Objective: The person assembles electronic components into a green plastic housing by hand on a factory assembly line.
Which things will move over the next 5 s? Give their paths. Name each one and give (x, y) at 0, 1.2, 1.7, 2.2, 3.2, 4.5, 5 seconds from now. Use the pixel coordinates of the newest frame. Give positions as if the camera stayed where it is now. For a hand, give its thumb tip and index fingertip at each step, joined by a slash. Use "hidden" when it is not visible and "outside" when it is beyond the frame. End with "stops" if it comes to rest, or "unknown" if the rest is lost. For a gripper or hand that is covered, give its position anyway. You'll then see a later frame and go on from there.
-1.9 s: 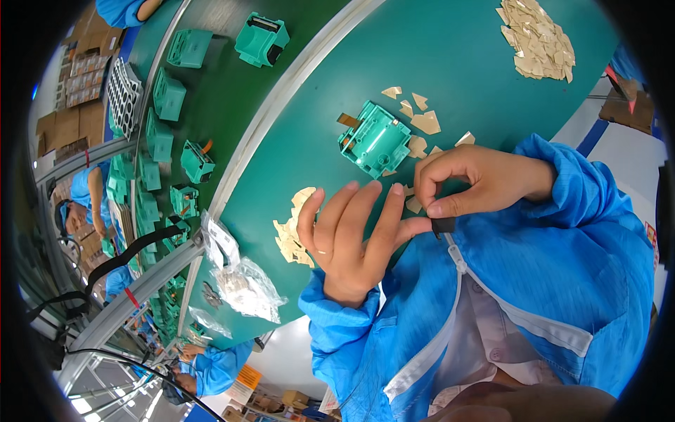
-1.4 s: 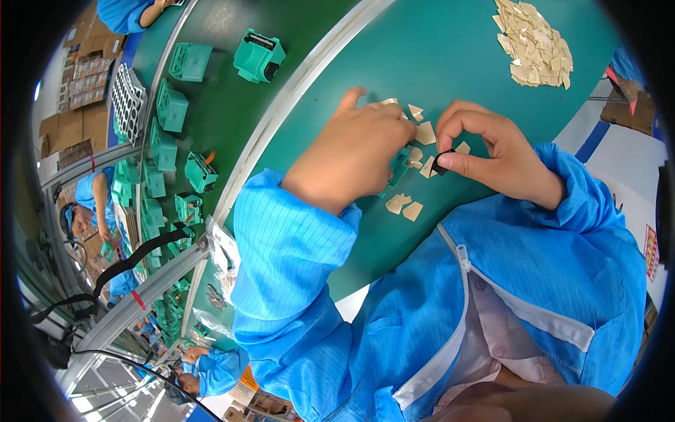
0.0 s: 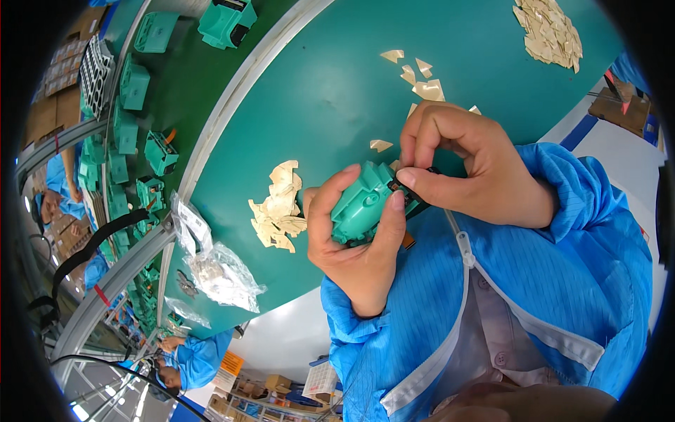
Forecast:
green plastic housing: (369, 204) (383, 202) (386, 203) (388, 202) (374, 197) (149, 179) (149, 179)
green plastic housing: hidden hidden hidden hidden hidden outside (381, 104)
black adhesive label: (407, 187) (403, 202) (404, 206) (407, 202) (401, 181) hidden hidden
left hand: (397, 194)/(351, 167) (381, 213)/(349, 178) (384, 217)/(354, 183) (387, 215)/(357, 184) (389, 208)/(342, 188) (301, 183)/(282, 165) (299, 162)/(290, 160)
right hand: (406, 183)/(427, 171) (402, 199)/(410, 189) (402, 202)/(410, 194) (405, 198)/(413, 190) (404, 181)/(390, 140) (511, 3)/outside (416, 155)/(399, 125)

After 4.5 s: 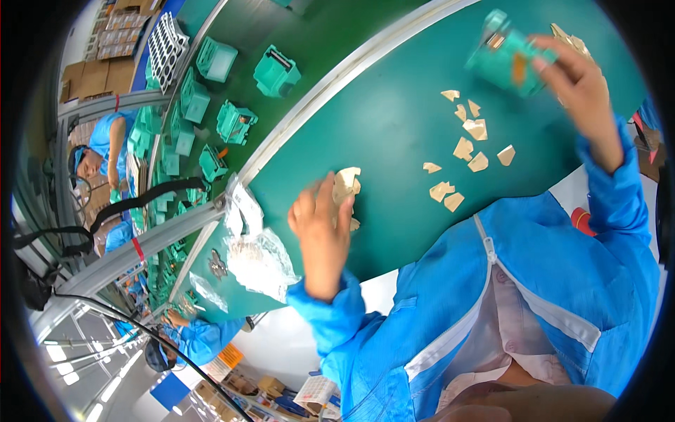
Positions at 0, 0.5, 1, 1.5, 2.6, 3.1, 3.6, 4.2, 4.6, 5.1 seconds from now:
green plastic housing: (508, 58) (421, 146) stops
black adhesive label: hidden hidden (391, 206) (423, 211) (416, 193) (408, 192) (416, 192) (439, 221) (477, 241) (490, 167)
beige backing paper: hidden hidden hidden hidden (428, 184) (427, 185) (419, 182) (474, 178) hidden hidden
left hand: (343, 200)/(330, 182) (345, 182)/(338, 178) (381, 213)/(376, 203) (420, 218)/(417, 203) (426, 208)/(412, 195) (414, 201)/(407, 192) (422, 202)/(409, 192) (431, 222)/(418, 218) (457, 237)/(443, 219) (395, 172)/(402, 159)
right hand: (539, 65)/(531, 45) (442, 193)/(431, 166) (413, 218)/(408, 211) (437, 205)/(436, 195) (441, 192)/(441, 190) (444, 189)/(439, 173) (439, 195)/(437, 184) (482, 175)/(494, 170) (477, 225)/(470, 221) (494, 163)/(496, 157)

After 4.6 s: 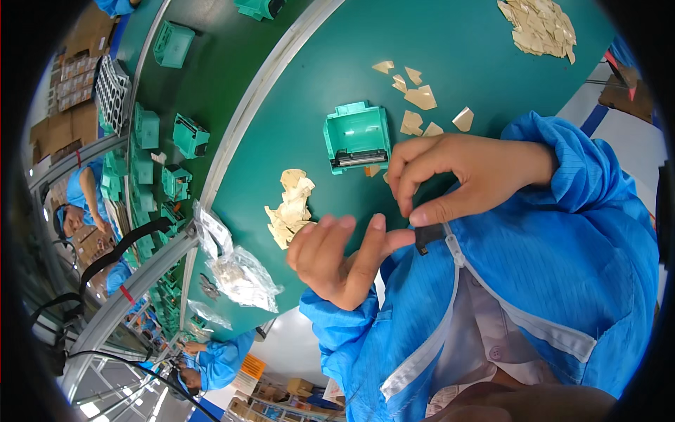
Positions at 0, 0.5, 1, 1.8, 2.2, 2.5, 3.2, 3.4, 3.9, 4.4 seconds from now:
green plastic housing: (358, 137) (358, 137) (347, 162) (387, 191) (380, 199) (390, 192) (383, 203) (384, 200) stops
black adhesive label: (428, 235) (428, 152) (447, 119) (363, 94) (352, 124) (366, 119) (416, 183) (414, 179) (411, 177) (409, 176)
left hand: (409, 231)/(382, 221) (334, 174)/(337, 159) (333, 195)/(327, 165) (382, 222)/(338, 141) (345, 201)/(314, 156) (374, 193)/(359, 162) (397, 200)/(366, 169) (410, 196)/(368, 167) (405, 186)/(367, 163) (403, 184)/(368, 163)
right hand: (425, 218)/(418, 214) (431, 147)/(434, 138) (450, 101)/(445, 102) (417, 167)/(383, 91) (390, 192)/(359, 126) (396, 176)/(377, 118) (419, 174)/(438, 165) (417, 171)/(436, 164) (416, 168)/(435, 160) (412, 169)/(434, 155)

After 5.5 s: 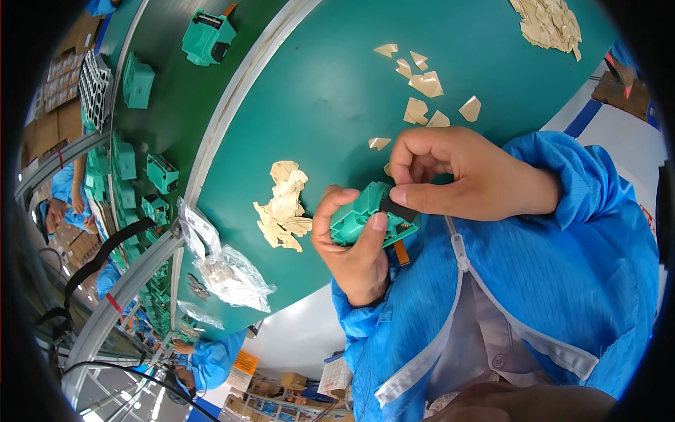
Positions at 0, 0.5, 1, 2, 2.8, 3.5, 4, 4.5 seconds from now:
green plastic housing: (373, 215) (382, 225) (380, 226) (375, 226) (363, 223) (154, 195) (153, 207) (153, 207)
black adhesive label: (399, 208) (395, 226) (392, 226) (386, 225) (361, 223) hidden hidden hidden
left hand: (385, 212)/(353, 189) (376, 233)/(355, 197) (371, 233)/(353, 200) (366, 233)/(349, 202) (345, 240)/(322, 211) (158, 141)/(156, 144) (285, 175)/(271, 168) (284, 210)/(275, 209)
right hand: (400, 203)/(408, 192) (394, 220)/(409, 213) (389, 222)/(406, 213) (389, 221)/(399, 211) (369, 184)/(361, 178) (377, 170)/(370, 173) (413, 176)/(391, 174) unknown

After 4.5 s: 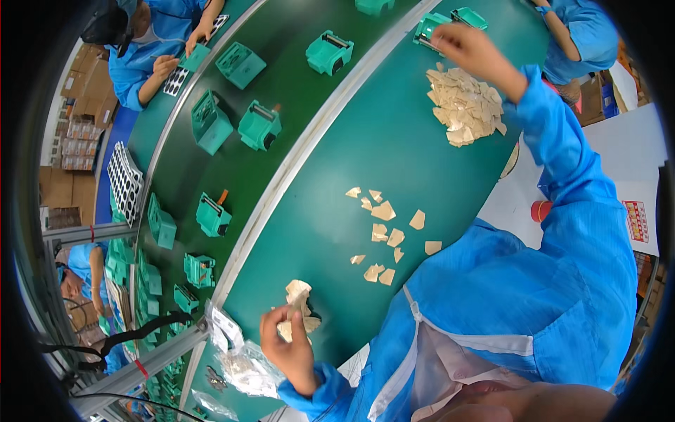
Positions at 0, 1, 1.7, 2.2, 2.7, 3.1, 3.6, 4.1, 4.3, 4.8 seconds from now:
green plastic housing: (432, 32) (413, 46) (373, 163) (377, 156) stops
green plastic housing: (469, 20) (417, 26) (360, 127) (373, 118) stops
black adhesive label: (296, 303) (304, 338) (344, 290) (355, 284) (354, 279) (359, 272) (353, 264) (351, 267) (342, 267) (350, 264)
beige backing paper: hidden hidden hidden hidden hidden hidden (358, 266) (358, 257) (346, 255) (376, 254)
left hand: (298, 314)/(291, 313) (315, 333)/(305, 331) (348, 296)/(339, 286) (362, 286)/(352, 279) (359, 282)/(353, 275) (364, 277)/(359, 271) (356, 273)/(347, 268) (356, 274)/(356, 266) (349, 271)/(349, 264) (357, 266)/(355, 262)
right hand: (435, 51)/(439, 41) (414, 36)/(412, 23) (369, 192)/(345, 169) (367, 279)/(364, 273) (369, 268)/(368, 260) (368, 270)/(365, 261) (372, 257)/(366, 252) (367, 252)/(360, 242) (370, 261)/(365, 252) (368, 259)/(365, 253)

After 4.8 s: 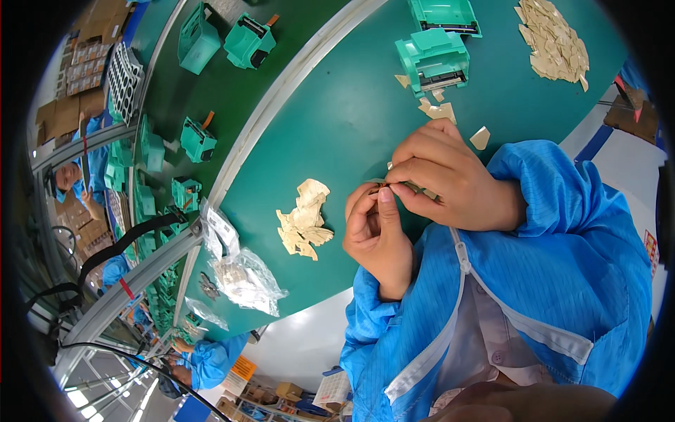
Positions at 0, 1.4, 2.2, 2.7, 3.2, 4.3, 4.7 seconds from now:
green plastic housing: (432, 61) (419, 69) (387, 194) (394, 187) (409, 223) stops
black adhesive label: (378, 190) (510, 123) (457, 192) (460, 186) (447, 195) (441, 196) (439, 196)
left hand: (385, 193)/(383, 188) (401, 89)/(422, 80) (349, 218)/(342, 171) (392, 214)/(350, 170) (410, 221)/(391, 186) (425, 211)/(415, 186) (422, 212)/(415, 190)
right hand: (402, 190)/(401, 182) (509, 113)/(510, 106) (454, 181)/(455, 176) (456, 174)/(457, 170) (439, 198)/(445, 187) (437, 194)/(446, 187) (431, 197)/(441, 183)

